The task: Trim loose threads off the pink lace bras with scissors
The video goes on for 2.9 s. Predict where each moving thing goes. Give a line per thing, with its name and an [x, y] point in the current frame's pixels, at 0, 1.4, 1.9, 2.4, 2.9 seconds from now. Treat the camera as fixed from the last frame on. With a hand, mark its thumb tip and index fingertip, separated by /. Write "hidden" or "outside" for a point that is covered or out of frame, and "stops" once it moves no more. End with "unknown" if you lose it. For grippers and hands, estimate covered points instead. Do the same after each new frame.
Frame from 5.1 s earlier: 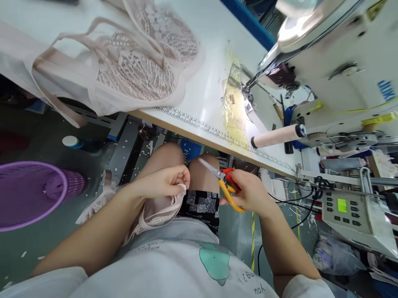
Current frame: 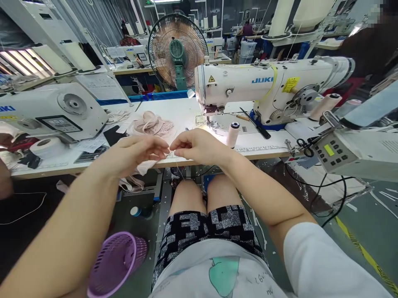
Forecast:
pink lace bra: [148, 127] [148, 127] [148, 127] [148, 127] [133, 133]
right hand: [177, 154]/[173, 155] [175, 152]/[172, 153] [172, 150]/[172, 150] [178, 144]/[182, 145] [197, 157]/[203, 162]

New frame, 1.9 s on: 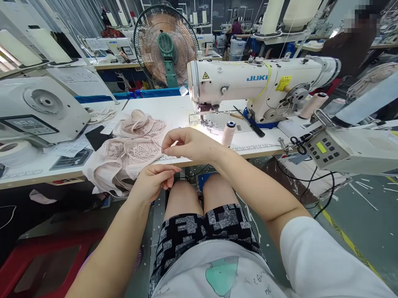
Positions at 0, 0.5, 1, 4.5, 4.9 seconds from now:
pink lace bra: [127, 137] [127, 137] [118, 134] [138, 171] [138, 171]
pink lace bra: [141, 156] [141, 156] hidden [173, 234] [168, 236]
left hand: [176, 173]/[181, 171] [170, 167]/[173, 169] [129, 118]/[129, 122] [162, 251]/[168, 254] [161, 233]/[172, 250]
right hand: [167, 153]/[167, 154] [173, 146]/[177, 147] [194, 159]/[200, 164] [199, 211]/[201, 214] [218, 231]/[219, 236]

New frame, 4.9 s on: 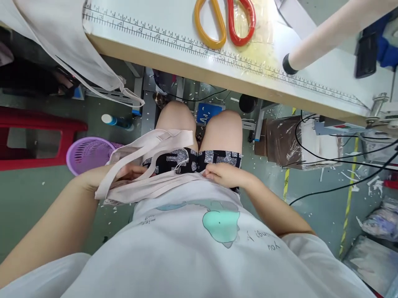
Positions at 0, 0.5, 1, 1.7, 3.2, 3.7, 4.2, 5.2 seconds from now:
pink lace bra: [146, 170] [138, 169] [173, 159] [191, 150] [183, 149] [192, 146] [190, 151] [200, 147]
left hand: [136, 170]/[152, 181] [75, 134]/[140, 158] [154, 110]/[162, 124] [118, 116]/[125, 115] [144, 127]/[141, 128] [215, 136]/[212, 139] [197, 157]/[195, 157] [213, 157]/[213, 158]
right hand: [208, 177]/[208, 180] [198, 169]/[197, 171] [258, 159]/[254, 159] [276, 174]/[274, 175] [275, 168]/[273, 169] [314, 200]/[293, 200] [247, 189]/[241, 189] [213, 166]/[210, 166]

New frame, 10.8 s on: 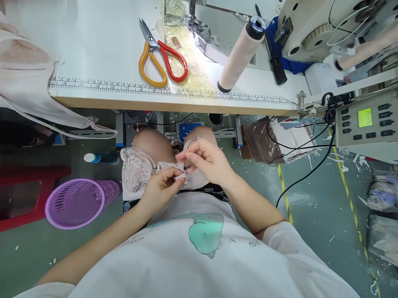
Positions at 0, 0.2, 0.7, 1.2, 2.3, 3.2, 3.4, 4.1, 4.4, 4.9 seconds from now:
pink lace bra: [165, 170] [169, 170] [168, 170] [169, 168] [172, 164] [172, 163] [172, 163] [164, 165] [161, 167] [124, 139]
sewing needle with thread: [187, 169] [196, 144] [224, 146] [186, 176] hidden hidden hidden hidden hidden hidden
left hand: [186, 178]/[186, 179] [187, 179]/[187, 180] [187, 179]/[187, 179] [184, 178]/[185, 178] [178, 177]/[183, 174] [177, 180]/[183, 180] [177, 180]/[183, 181] [166, 170]/[167, 170] [163, 168]/[161, 167] [116, 119]/[118, 120]
right hand: [186, 154]/[189, 158] [201, 144]/[201, 148] [238, 145]/[234, 144] [191, 181]/[184, 181] [184, 179]/[181, 184] [188, 177]/[180, 177] [188, 177]/[180, 178] [174, 171]/[167, 172] [169, 167]/[166, 160] [128, 118]/[125, 123]

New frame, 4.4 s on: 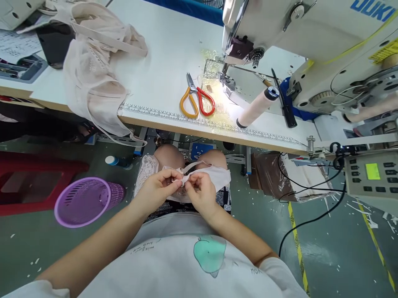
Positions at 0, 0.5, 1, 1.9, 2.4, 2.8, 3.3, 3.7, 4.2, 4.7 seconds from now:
scissors with orange and red handles: [196, 98] [196, 98] [192, 98] [207, 116] [211, 117] [208, 122] stops
pink lace bra: [182, 180] [169, 155] [161, 149] [176, 80] [179, 89] [180, 89] [179, 90] [178, 91] stops
left hand: [185, 181]/[183, 181] [171, 141]/[169, 141] [156, 131]/[152, 132] [193, 34]/[187, 39] [196, 59]/[194, 63] [198, 62]/[196, 66] [200, 61]/[198, 69] stops
right hand: [188, 182]/[186, 175] [175, 140]/[170, 143] [200, 102]/[200, 107] [212, 113]/[210, 109] [211, 108]/[212, 107] [207, 115]/[212, 113] stops

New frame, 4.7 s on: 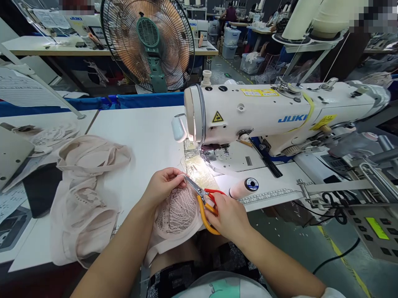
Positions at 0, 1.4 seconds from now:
right hand: [207, 209]/[211, 203] [204, 220]/[218, 213]

